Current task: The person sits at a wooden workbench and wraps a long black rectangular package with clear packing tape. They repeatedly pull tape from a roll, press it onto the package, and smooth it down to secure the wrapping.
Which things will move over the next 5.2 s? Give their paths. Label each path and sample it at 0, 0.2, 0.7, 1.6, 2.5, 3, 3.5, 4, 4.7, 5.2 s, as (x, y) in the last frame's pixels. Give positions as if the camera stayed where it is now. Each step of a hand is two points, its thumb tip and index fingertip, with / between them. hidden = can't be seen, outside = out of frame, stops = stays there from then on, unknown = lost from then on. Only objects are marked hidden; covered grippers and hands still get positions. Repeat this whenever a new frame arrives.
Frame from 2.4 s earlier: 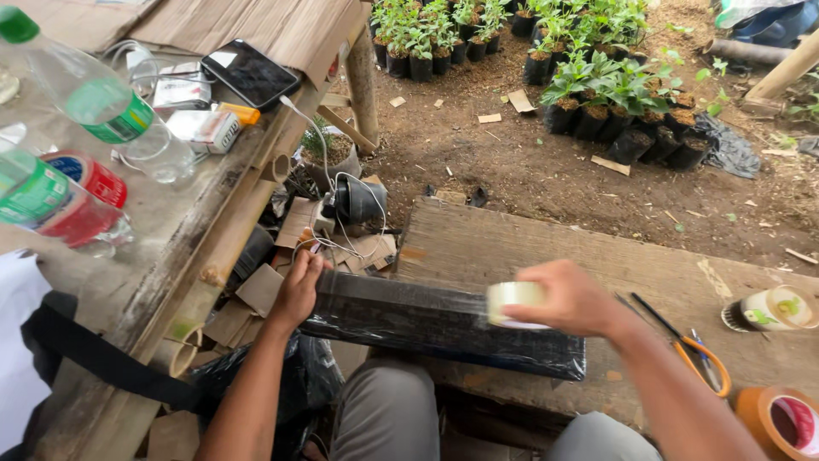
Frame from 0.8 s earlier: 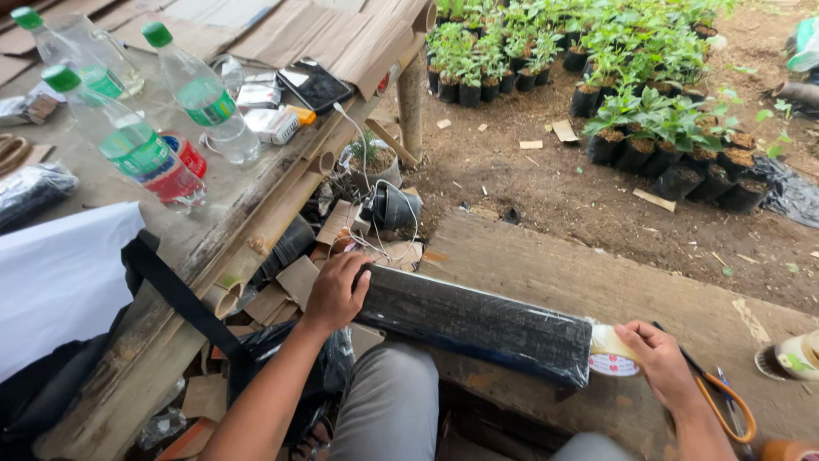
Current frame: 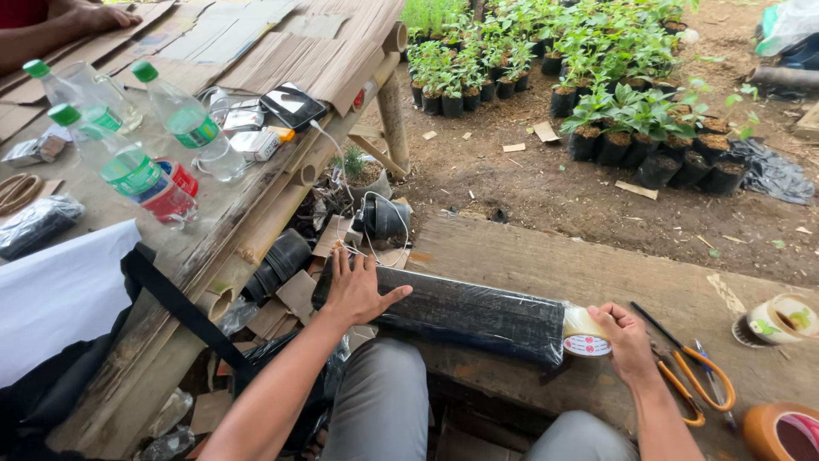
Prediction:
clear packing tape roll: (586, 332) (589, 331) (585, 331) (598, 335) (603, 327) (633, 330) (632, 332) (634, 333) (630, 304) (573, 214)
small dark cutter blade: (555, 371) (555, 371) (555, 371) (555, 371) (555, 371) (555, 371) (582, 395) (596, 339) hidden hidden
left hand: (407, 292)/(363, 251) (417, 298)/(374, 241) (503, 324)/(462, 256) (580, 335)/(560, 300) (573, 311)/(577, 302) (592, 329)/(616, 325) (595, 330)/(620, 325) (595, 327)/(617, 325) (606, 319)/(621, 299) (582, 235)/(574, 223)
right hand: (594, 309)/(595, 320) (597, 312)/(599, 324) (591, 311)/(595, 321) (587, 320)/(600, 330) (603, 324)/(612, 316) (587, 386)/(583, 376) (605, 396)/(603, 380) (595, 344)/(597, 329) (600, 351)/(602, 359) (600, 320)/(582, 326)

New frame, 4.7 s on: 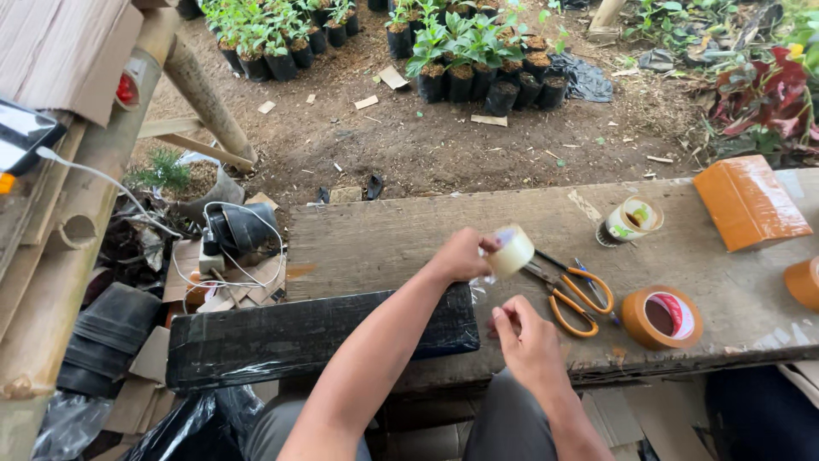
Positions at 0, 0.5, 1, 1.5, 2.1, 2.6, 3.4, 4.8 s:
clear packing tape roll: (509, 252) (438, 176) (433, 177) (431, 177) (432, 177) (430, 180) (436, 179) (487, 193)
left hand: (493, 274)/(501, 249) (452, 197)/(441, 184) (445, 197)/(436, 185) (445, 197)/(436, 186) (444, 199)/(436, 187) (444, 200)/(434, 189) (448, 199)/(439, 187) (470, 230)/(472, 208)
right hand: (497, 314)/(500, 319) (489, 280)/(474, 290) (496, 265)/(475, 269) (496, 270)/(470, 264) (474, 270)/(471, 293) (473, 273)/(470, 288) (473, 276)/(473, 287) (465, 306)/(471, 308)

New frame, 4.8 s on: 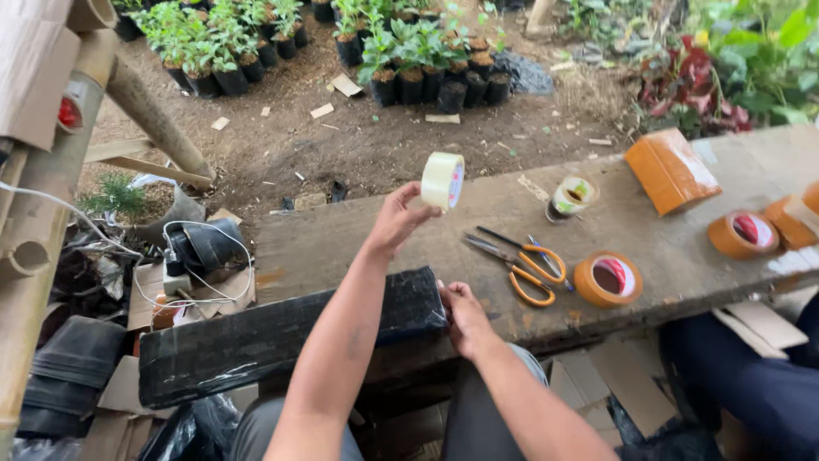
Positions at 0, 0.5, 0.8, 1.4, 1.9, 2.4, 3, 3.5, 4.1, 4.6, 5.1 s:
long black wrapped package: (293, 337) (293, 337) (293, 337) (293, 337) (293, 337) (331, 308) (348, 292) (343, 296) (367, 276) (355, 283) (355, 283)
clear packing tape roll: (443, 181) (447, 191) (458, 263) (503, 304) (537, 282) (537, 282) (537, 282) (537, 282) (542, 275) (527, 414) (403, 414)
left hand: (433, 217)/(432, 197) (431, 210)/(432, 193) (430, 286)/(439, 257) (449, 430)/(443, 362) (92, 430)/(93, 399) (197, 334)/(179, 356) (367, 349)/(301, 251) (372, 319)/(342, 235) (406, 290)/(356, 219) outside/(565, 401) (363, 429)/(355, 356)
right hand: (441, 291)/(447, 292) (409, 332)/(443, 289) (439, 349)/(489, 272) (524, 297)/(527, 271) (496, 302)/(512, 268) (424, 223)/(446, 206) (419, 203)/(428, 206) (444, 248)/(462, 208) (529, 303)/(531, 286) (563, 358)/(516, 334) outside/(439, 311)

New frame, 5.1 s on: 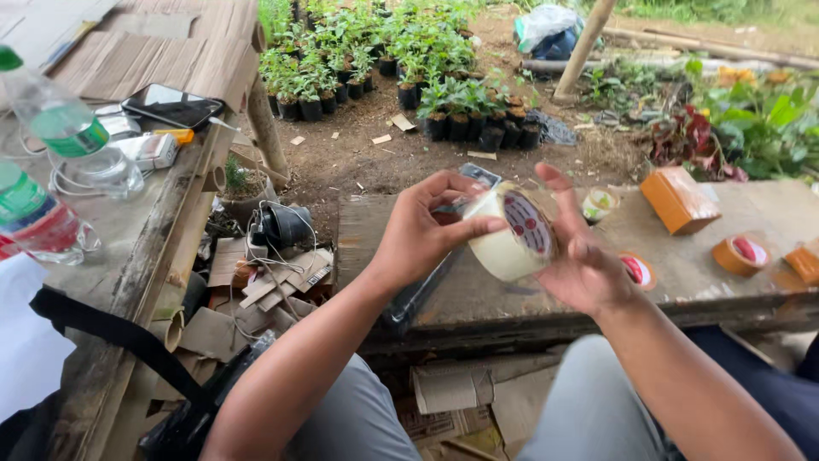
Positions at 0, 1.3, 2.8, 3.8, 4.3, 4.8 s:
long black wrapped package: (433, 256) (433, 256) (433, 256) (433, 256) (438, 226) (439, 224)
clear packing tape roll: (511, 232) (444, 256) (392, 292) (415, 303) (417, 306) (390, 266)
left hand: (493, 225)/(483, 200) (363, 225)/(367, 230) (338, 268)/(344, 270) (360, 278)/(360, 281) (361, 272)/(371, 262) (362, 281)/(372, 256)
right hand: (575, 254)/(537, 173) (413, 250)/(431, 255) (383, 296)/(388, 299) (410, 291)/(410, 308) (409, 301)/(413, 316) (386, 248)/(385, 266)

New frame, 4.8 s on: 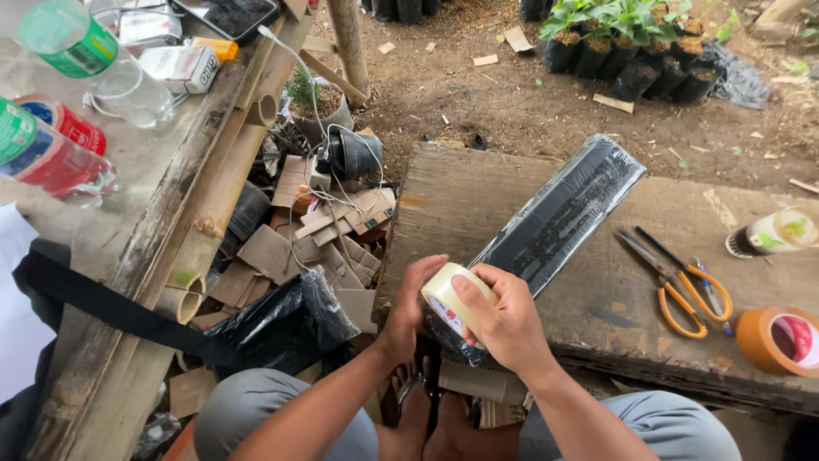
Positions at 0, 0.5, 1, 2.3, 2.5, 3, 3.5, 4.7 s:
long black wrapped package: (537, 241) (524, 235) (539, 229) (530, 243) (528, 244) (520, 244) (504, 210) (493, 204)
clear packing tape roll: (458, 301) (473, 338) (479, 341) (491, 362) (488, 360) (480, 367) (434, 289) (460, 316)
left hand: (419, 305)/(438, 263) (438, 332)/(420, 248) (440, 263)/(445, 282) (449, 280)/(443, 261) (450, 265)/(444, 261) (444, 335)/(469, 326) (434, 322)/(406, 253) (427, 310)/(408, 237)
right hand: (458, 278)/(451, 296) (471, 318)/(463, 330) (486, 337)/(481, 348) (490, 351)/(491, 368) (490, 352)/(490, 368) (488, 350)/(480, 363) (434, 287)/(431, 285) (464, 299)/(460, 316)

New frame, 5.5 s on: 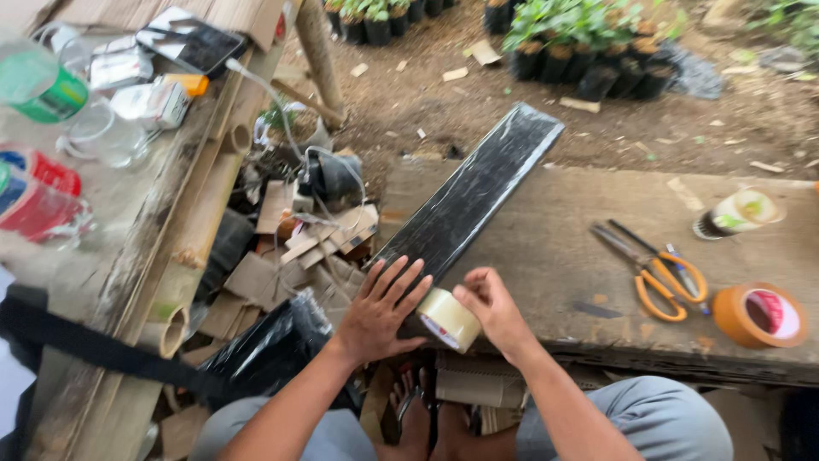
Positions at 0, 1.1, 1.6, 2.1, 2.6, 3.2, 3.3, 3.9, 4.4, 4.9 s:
long black wrapped package: (463, 205) (497, 246) (503, 229) stops
clear packing tape roll: (448, 319) (436, 311) (409, 271) (460, 348) (457, 353) (460, 347) (459, 350) (459, 363) (475, 365) (465, 366)
left hand: (427, 340)/(431, 282) (444, 348)/(408, 282) (432, 339)/(388, 259) (418, 332)/(407, 266) (384, 306)/(414, 267) (387, 307)/(422, 268) (406, 320)/(431, 277) (443, 377)/(459, 320) (483, 399)/(459, 333) (477, 388)/(452, 340)
right hand: (460, 291)/(465, 283) (562, 146)/(604, 133) (433, 278)/(428, 281) (477, 335)/(463, 348) (465, 354)/(466, 366) (463, 349)/(467, 366) (462, 347)/(464, 361) (459, 351)/(459, 363) (507, 358)/(482, 364) (591, 314)/(592, 297)

